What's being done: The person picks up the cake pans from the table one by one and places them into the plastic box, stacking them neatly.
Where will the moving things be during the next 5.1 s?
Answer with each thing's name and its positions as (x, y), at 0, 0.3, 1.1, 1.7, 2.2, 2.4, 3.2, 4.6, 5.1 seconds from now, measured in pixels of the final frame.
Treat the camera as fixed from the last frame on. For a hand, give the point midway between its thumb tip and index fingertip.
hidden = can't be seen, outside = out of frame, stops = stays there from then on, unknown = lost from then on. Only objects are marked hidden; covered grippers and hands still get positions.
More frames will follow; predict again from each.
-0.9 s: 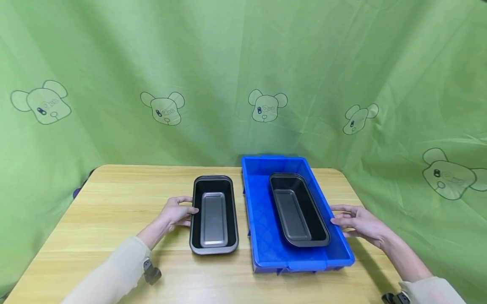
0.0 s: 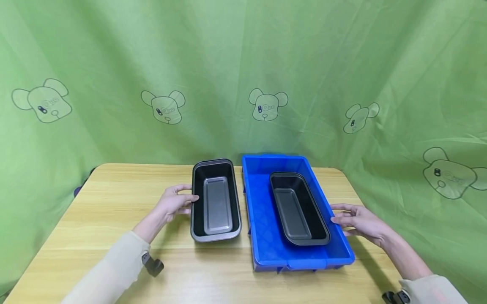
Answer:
dark metal loaf pan: (215, 200) (217, 195) (233, 188) (249, 187) (261, 187) (265, 189) (283, 194) (300, 203) (301, 205)
left hand: (210, 192) (210, 188) (224, 180) (240, 179) (251, 180) (255, 181) (271, 184) (288, 192) (290, 194)

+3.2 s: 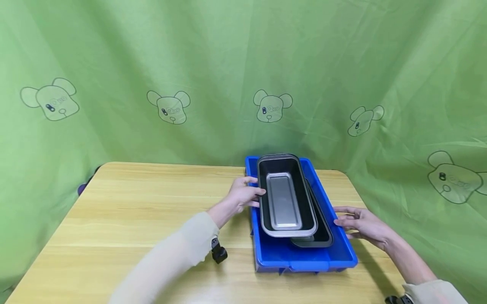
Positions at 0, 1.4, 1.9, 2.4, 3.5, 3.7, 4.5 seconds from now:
dark metal loaf pan: (286, 195) (303, 204) (304, 206) (304, 207) stops
left hand: (274, 186) (291, 193) (293, 195) stops

